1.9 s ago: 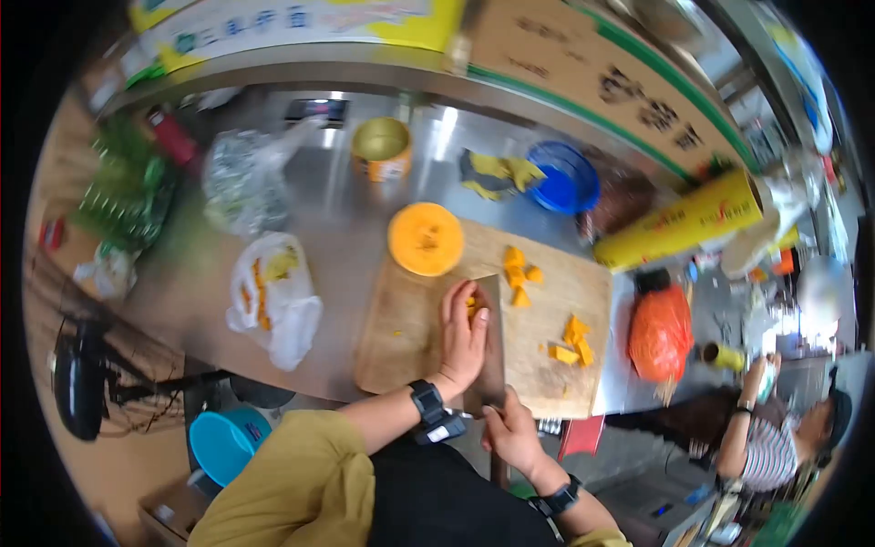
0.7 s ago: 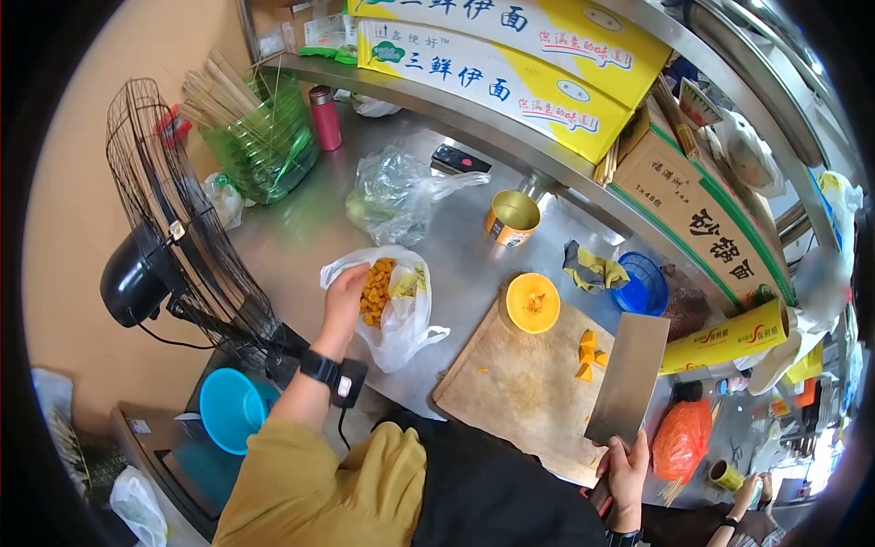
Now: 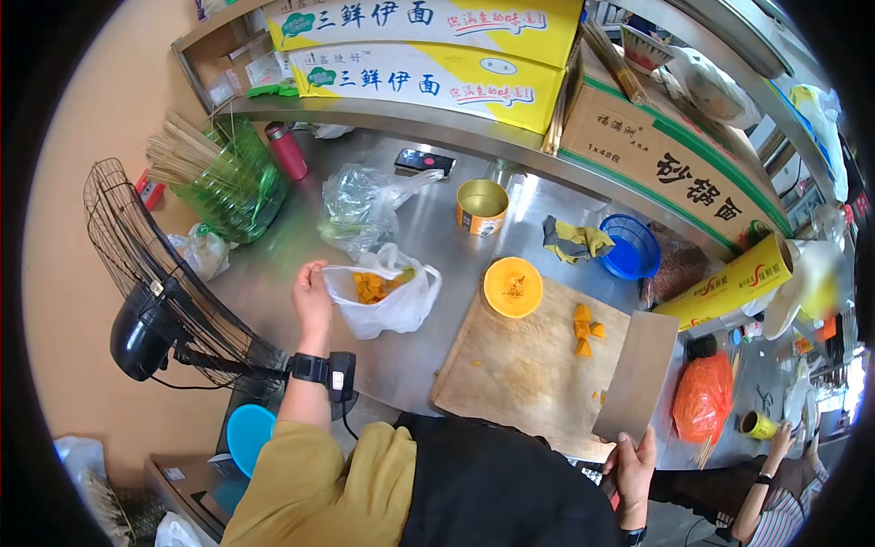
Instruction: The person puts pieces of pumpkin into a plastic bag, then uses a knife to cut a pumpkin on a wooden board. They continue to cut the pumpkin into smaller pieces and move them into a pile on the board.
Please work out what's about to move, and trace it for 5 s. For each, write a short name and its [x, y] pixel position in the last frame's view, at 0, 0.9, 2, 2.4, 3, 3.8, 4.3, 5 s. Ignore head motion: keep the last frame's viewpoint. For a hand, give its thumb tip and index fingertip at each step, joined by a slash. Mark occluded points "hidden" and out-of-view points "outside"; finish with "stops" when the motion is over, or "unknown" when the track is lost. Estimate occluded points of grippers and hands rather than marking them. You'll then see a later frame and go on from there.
steel cleaver: [636, 384] [641, 393] [602, 435] [604, 444] [584, 429] [635, 456] [615, 473] [627, 461]
white plastic bag: [383, 293] [374, 288] [366, 284] stops
left hand: [318, 267]/[327, 265] [361, 256]/[366, 248] [506, 365]/[510, 363] [544, 354]/[549, 351] [520, 350]/[525, 347] [595, 395]/[610, 390] [619, 405]/[630, 397] [611, 413]/[625, 418]
right hand: [621, 436]/[630, 417] [624, 439]/[633, 423] [599, 482]/[605, 475] [598, 492]/[604, 490] [592, 475]/[596, 467] [625, 500]/[627, 504] [601, 512]/[604, 514] [608, 500]/[609, 502]

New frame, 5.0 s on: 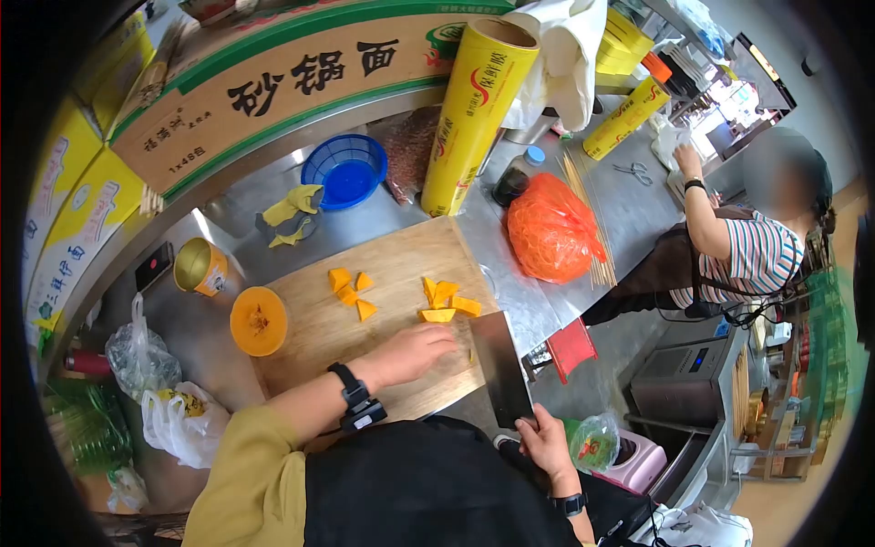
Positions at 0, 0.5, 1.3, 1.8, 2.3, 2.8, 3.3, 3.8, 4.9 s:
steel cleaver: [503, 373] [459, 330] [415, 352] [397, 355] [311, 384] [307, 395] [311, 390] [317, 381] [440, 376]
large pumpkin piece: [258, 321] [258, 321] [286, 353] [319, 379] [321, 371] stops
left hand: [435, 353]/[455, 346] [239, 356]/[233, 346] [279, 356]/[257, 342] [297, 394]/[285, 373] [237, 378]/[221, 350] [261, 374]/[269, 368] [264, 372]/[268, 366] [267, 365]/[271, 343] [309, 431]/[307, 409]
right hand: [517, 422]/[521, 422] [494, 366]/[501, 363] [453, 395]/[457, 387] [431, 401]/[441, 397] [361, 419]/[366, 412] [358, 420]/[359, 411] [361, 416]/[360, 406] [365, 398]/[360, 387] [457, 425]/[467, 416]

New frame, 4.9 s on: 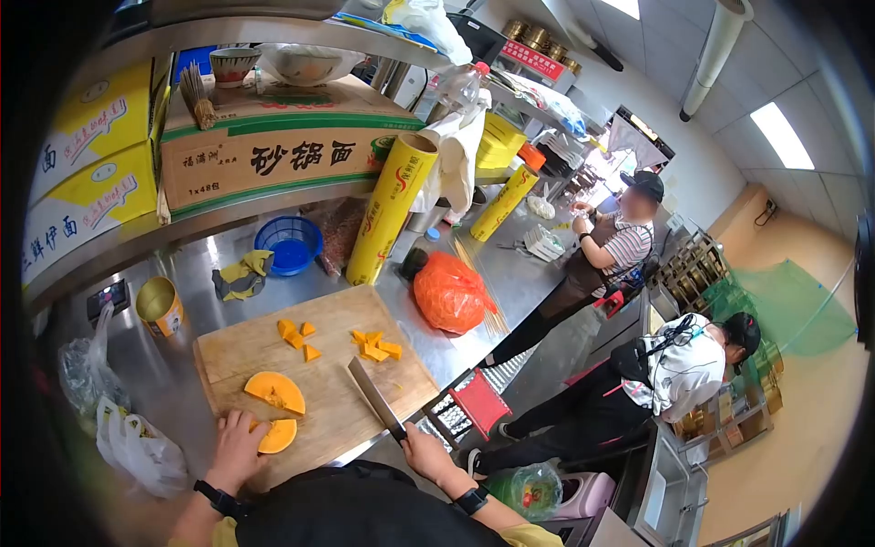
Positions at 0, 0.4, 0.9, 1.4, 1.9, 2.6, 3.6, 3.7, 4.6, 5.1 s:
large pumpkin piece: [276, 391] [276, 391] [276, 391] [282, 393] [284, 403] [289, 411] [297, 415] [296, 413] [293, 400] [292, 399]
half-round pumpkin piece: [275, 436] [237, 406] [227, 344] [219, 348] stops
left hand: [268, 457]/[267, 432] [241, 431]/[225, 401] [223, 365]/[212, 338] [274, 401]/[271, 372] [277, 414]/[264, 385] [286, 425]/[271, 393] [288, 426]/[287, 391] [289, 423]/[288, 390] [283, 405]/[278, 397] [292, 414]/[285, 393]

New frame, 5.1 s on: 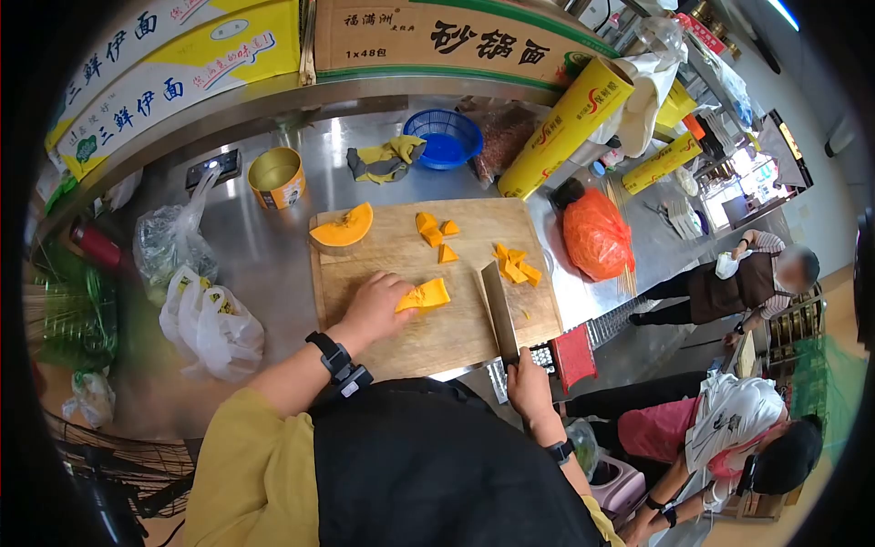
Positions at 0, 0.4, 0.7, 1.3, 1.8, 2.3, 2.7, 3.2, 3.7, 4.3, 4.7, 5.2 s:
steel cleaver: [500, 316] [500, 317] [498, 313] [497, 311] [495, 310] [495, 308] [497, 305] [491, 292] [496, 293] [463, 291] [482, 295] [472, 306]
large pumpkin piece: [417, 297] [405, 289] [406, 290] [404, 291] [407, 293] [407, 303] [402, 308] [407, 302] [413, 296] stops
left hand: [414, 313]/[412, 289] [407, 295]/[393, 285] [409, 293]/[395, 290] [407, 304]/[399, 269] [411, 325]/[399, 274] [412, 326]/[412, 276] [382, 284]/[378, 285] [413, 305]/[410, 270] [410, 294]/[418, 271] [407, 314]/[432, 287] [406, 285]/[409, 288] [407, 291]/[399, 283]
right hand: [510, 366]/[519, 361] [512, 366]/[520, 363] [511, 363]/[519, 359] [510, 362]/[517, 359] [508, 360]/[516, 358] [509, 359]/[515, 357] [510, 357]/[518, 353] [510, 342]/[516, 337] [518, 345]/[527, 342] [495, 333]/[499, 327] [508, 350]/[515, 342] [497, 361]/[504, 355]

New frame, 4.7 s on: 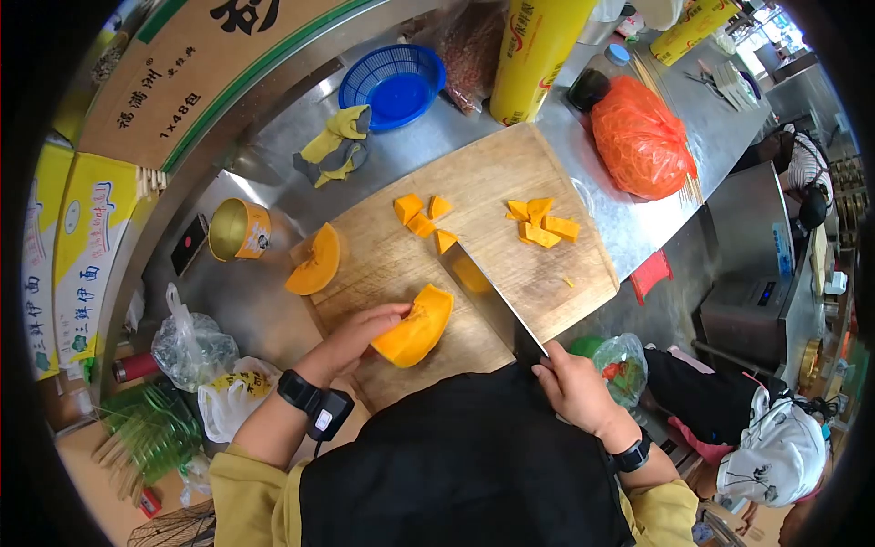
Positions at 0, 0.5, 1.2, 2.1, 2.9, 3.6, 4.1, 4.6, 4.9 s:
steel cleaver: [495, 304] [487, 317] [457, 317] [429, 317] [413, 302] [459, 319] [444, 334] [436, 316] [440, 279]
large pumpkin piece: [414, 327] [413, 322] [426, 337] [427, 352] [424, 338] [425, 335] [424, 346] [421, 338] [414, 344]
thin pumpkin peel slices: hidden hidden hidden hidden [449, 310] [449, 310] [449, 310] [443, 299] [466, 292]
left hand: [396, 323]/[409, 310] [402, 327]/[394, 311] [420, 354]/[423, 318] [414, 355]/[420, 340] [409, 344]/[425, 316] [414, 342]/[424, 316] [416, 345]/[420, 319] [416, 343]/[418, 318] [407, 345]/[404, 316]
right hand: [537, 372]/[545, 359] [528, 380]/[537, 369] [516, 366]/[515, 353] [508, 351]/[494, 331] [488, 331]/[476, 318] [506, 374]/[508, 359] [505, 396]/[501, 381] [477, 361]/[478, 349] [480, 340]/[485, 323]

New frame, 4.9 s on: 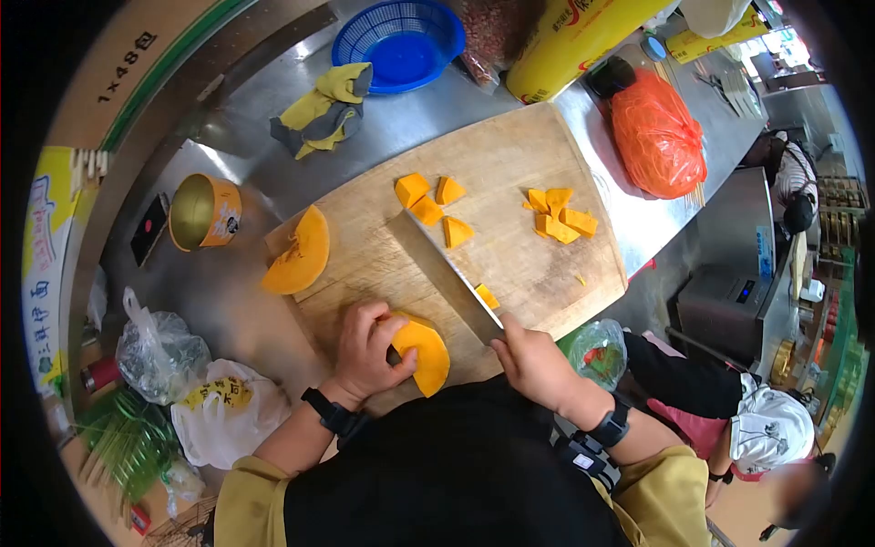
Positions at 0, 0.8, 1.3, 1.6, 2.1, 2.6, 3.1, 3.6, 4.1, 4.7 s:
steel cleaver: [450, 276] [438, 347] [435, 340] [428, 331] [459, 302] [463, 355] [453, 344] [459, 303] [450, 347] [435, 308]
large pumpkin piece: [421, 351] [442, 357] [440, 356] [441, 354] [437, 344] [447, 360] [442, 355] [424, 339] stops
left hand: [410, 352]/[410, 320] [410, 356]/[416, 341] [408, 353]/[416, 338] [408, 348]/[423, 336] [407, 353]/[426, 336] [422, 358]/[433, 345] [423, 354]/[437, 348] [407, 358]/[415, 334] [417, 360]/[422, 342] [415, 361]/[428, 332]
right hand: [495, 347]/[502, 328] [536, 391]/[528, 379] [533, 378]/[521, 365] [520, 365]/[506, 350] [532, 358]/[524, 340] [542, 407]/[535, 393] [529, 396]/[524, 382] [521, 370]/[522, 355] [530, 401]/[526, 390] [498, 362]/[497, 348]

